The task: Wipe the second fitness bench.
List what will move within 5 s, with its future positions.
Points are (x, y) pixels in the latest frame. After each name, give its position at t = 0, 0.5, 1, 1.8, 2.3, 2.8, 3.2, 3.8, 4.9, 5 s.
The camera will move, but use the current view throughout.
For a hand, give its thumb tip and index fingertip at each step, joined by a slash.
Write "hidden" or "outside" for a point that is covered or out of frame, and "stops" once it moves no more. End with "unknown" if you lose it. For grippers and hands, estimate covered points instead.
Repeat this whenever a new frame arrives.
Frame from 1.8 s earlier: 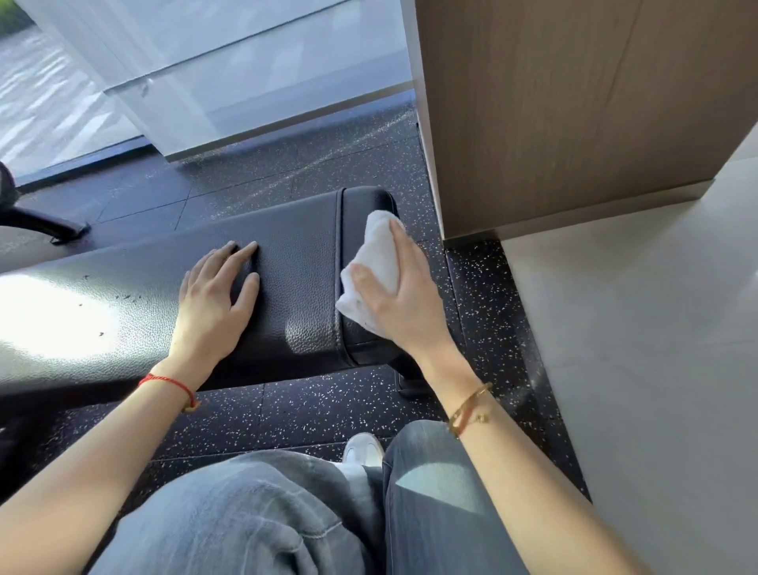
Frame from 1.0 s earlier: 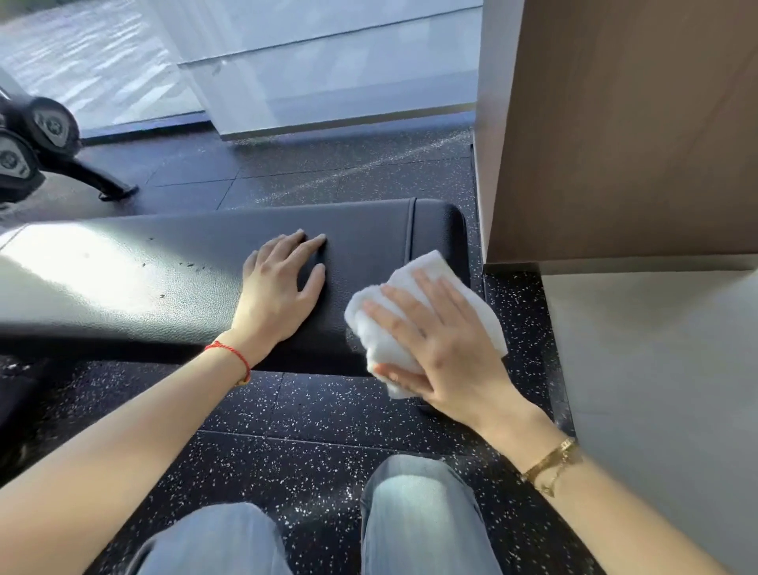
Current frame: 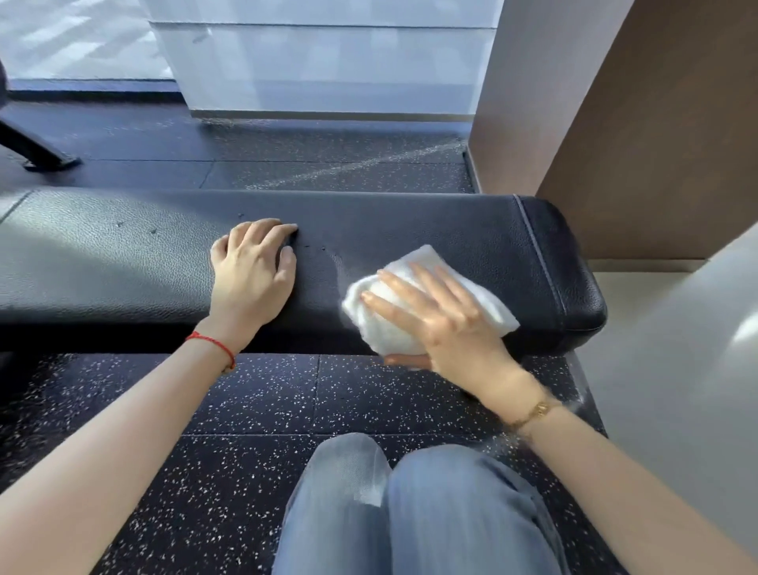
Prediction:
white cleaning cloth: (424, 303) (427, 306) (403, 308) (442, 221) (421, 192) (408, 199) (375, 196) (469, 194) (402, 208) (370, 209)
left hand: (287, 248)/(293, 231) (290, 253)/(291, 230) (293, 256)/(292, 229) (287, 216)/(280, 195) (291, 193)/(292, 202) (287, 199)/(288, 201) (286, 196)/(287, 203) (326, 194)/(323, 197) (278, 207)/(282, 194) (253, 213)/(257, 196)
right hand: (402, 330)/(376, 288) (392, 344)/(381, 289) (375, 328)/(355, 290) (396, 214)/(401, 193) (383, 186)/(382, 191) (376, 197)/(376, 207) (342, 189)/(344, 200) (431, 186)/(428, 206) (358, 208)/(359, 186) (324, 207)/(326, 181)

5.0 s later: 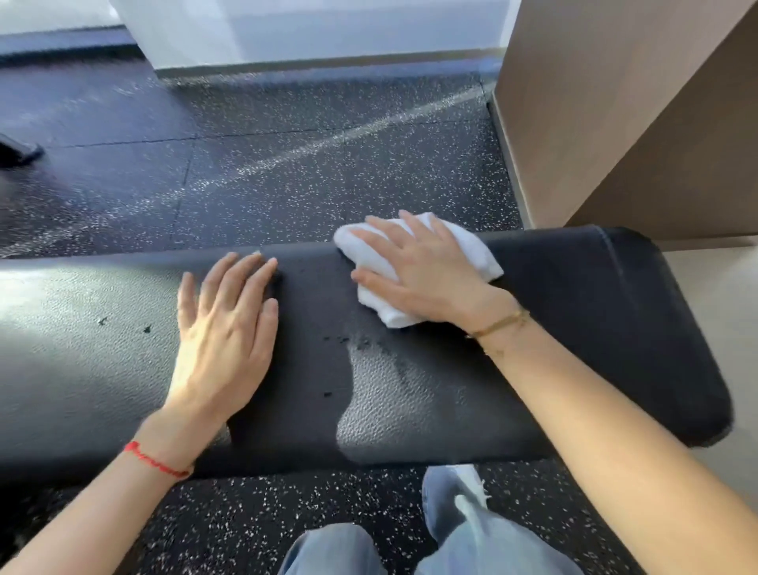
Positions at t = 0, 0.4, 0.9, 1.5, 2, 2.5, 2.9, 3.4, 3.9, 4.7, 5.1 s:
white cleaning cloth: (415, 266) (401, 389) (332, 364) (336, 303) (323, 408) (322, 437) (274, 426) (265, 425) (315, 419) (171, 393) (140, 331)
left hand: (270, 301)/(269, 264) (151, 359)/(156, 310) (120, 376)/(131, 329) (124, 374)/(131, 327) (116, 377)/(127, 330) (115, 377)/(126, 330) (124, 370)/(126, 326) (116, 381)/(126, 327) (111, 382)/(128, 331) outside/(2, 339) outside/(0, 339)
right hand: (358, 273)/(354, 226) (338, 406)/(334, 332) (265, 369)/(273, 312) (270, 298)/(284, 254) (243, 433)/(266, 344) (284, 451)/(257, 414) (215, 469)/(208, 398) (193, 479)/(207, 393) (224, 439)/(261, 361) (100, 428)/(94, 367) (62, 363)/(66, 309)

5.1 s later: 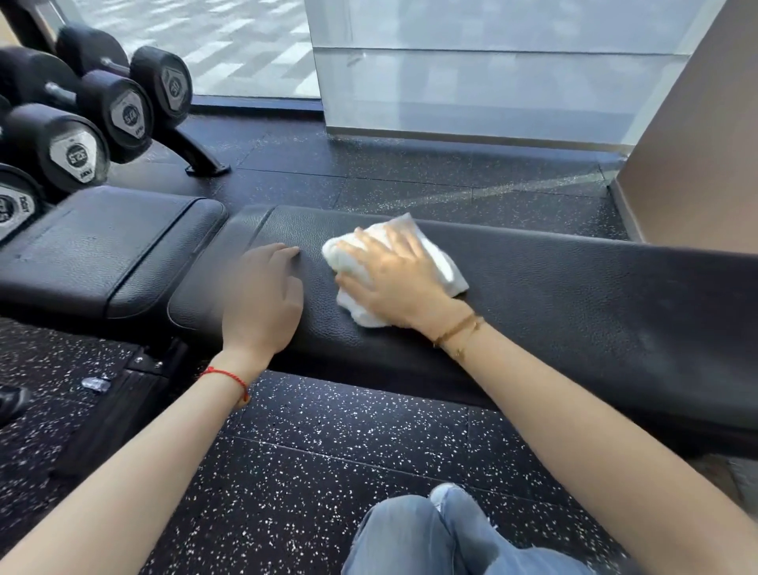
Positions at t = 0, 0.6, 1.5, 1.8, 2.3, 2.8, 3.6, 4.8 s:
white cleaning cloth: (393, 268) (398, 259) (378, 334) (402, 350) (371, 345) (369, 344) (477, 359) (446, 223)
left hand: (291, 278)/(294, 252) (292, 283)/(291, 252) (284, 274)/(288, 254) (273, 273)/(287, 252) (266, 275)/(284, 255) (265, 276)/(284, 256) (271, 277)/(285, 256) (293, 224)/(291, 208)
right hand: (341, 275)/(342, 241) (349, 264)/(349, 229) (313, 370)/(336, 307) (341, 371)/(364, 313) (321, 366)/(336, 311) (308, 368)/(335, 306) (418, 344)/(446, 309) (403, 209)/(398, 223)

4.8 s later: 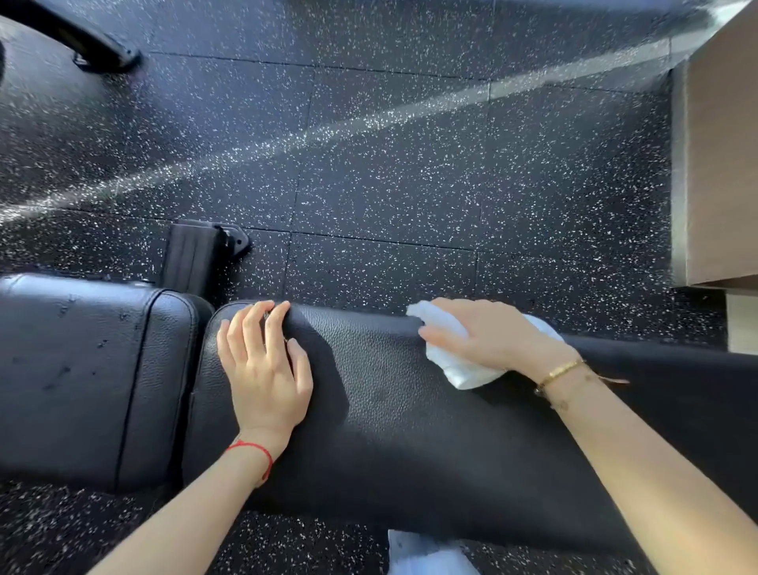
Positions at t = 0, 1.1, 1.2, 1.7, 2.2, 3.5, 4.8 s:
white cleaning cloth: (474, 343) (562, 349) (562, 347) (483, 345) (403, 364) (226, 488) (313, 523)
left hand: (288, 342)/(279, 307) (285, 346)/(277, 309) (286, 346)/(277, 309) (288, 344)/(279, 309) (289, 343)/(283, 312) (113, 442)/(120, 397) (109, 446)/(118, 395)
right hand: (423, 325)/(413, 312) (518, 330)/(500, 317) (519, 337)/(501, 326) (432, 335)/(432, 314) (348, 374)/(354, 319) (178, 494)/(190, 450) (265, 509)/(306, 462)

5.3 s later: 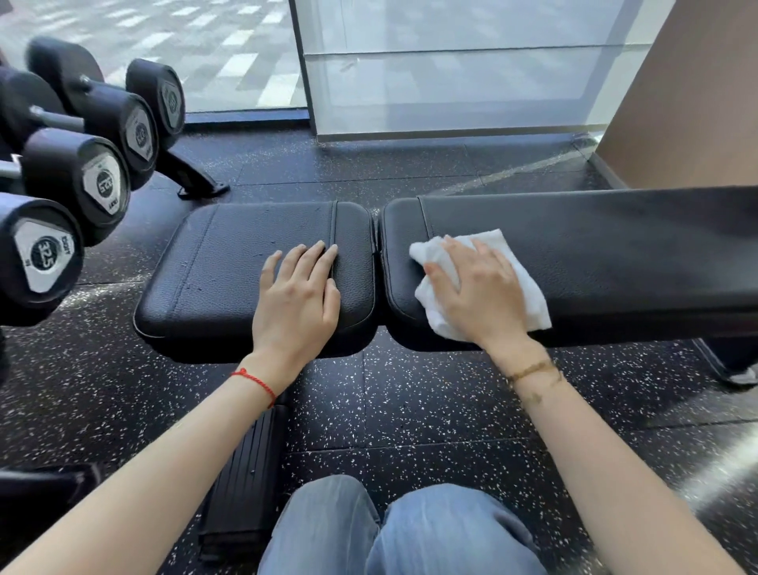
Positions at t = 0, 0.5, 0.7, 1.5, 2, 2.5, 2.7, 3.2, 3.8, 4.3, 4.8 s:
white cleaning cloth: (477, 285) (360, 263) (331, 226) (281, 240) (297, 248) (322, 264) (330, 222) (308, 227) (320, 256) (306, 306) (222, 312)
left hand: (329, 281)/(328, 251) (235, 278)/(232, 255) (199, 264)/(191, 236) (176, 263)/(179, 246) (173, 270)/(175, 248) (176, 271)/(176, 249) (179, 272)/(175, 249) (185, 274)/(181, 251) (187, 270)/(195, 250) (181, 268)/(191, 253) (165, 269)/(191, 256)
right hand: (431, 261)/(440, 244) (313, 264)/(306, 236) (281, 227)/(277, 203) (236, 251)/(222, 226) (249, 262)/(240, 238) (276, 281)/(268, 257) (282, 218)/(282, 193) (254, 230)/(252, 205) (269, 269)/(266, 239) (293, 331)/(244, 312) (206, 347)/(157, 344)

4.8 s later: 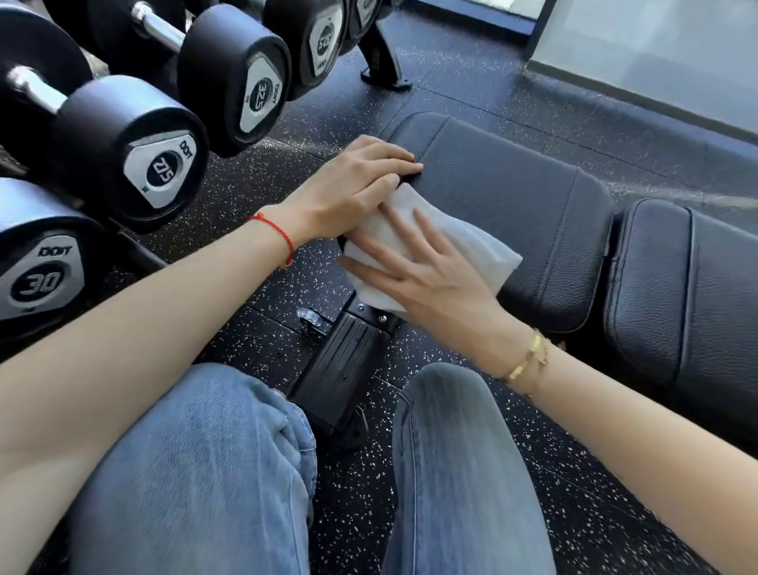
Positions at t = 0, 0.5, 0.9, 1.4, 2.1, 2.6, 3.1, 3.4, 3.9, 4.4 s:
white cleaning cloth: (424, 250) (475, 272) (420, 247) (428, 252) (549, 249) (546, 190) (476, 144) (534, 148) (525, 158) (530, 157)
left hand: (393, 180)/(412, 173) (390, 177)/(411, 171) (390, 177)/(411, 173) (394, 175)/(411, 172) (417, 157)/(401, 118) (433, 154)/(398, 123) (437, 141)/(406, 118) (435, 140)/(405, 118) (433, 146)/(402, 123) (431, 147)/(403, 124)
right hand: (397, 279)/(351, 249) (425, 311)/(433, 233) (393, 267)/(379, 211) (413, 258)/(396, 219) (499, 235)/(509, 190) (508, 164)/(514, 139) (450, 112)/(451, 130) (507, 134)/(506, 134) (501, 149)/(478, 135) (510, 151)/(487, 128)

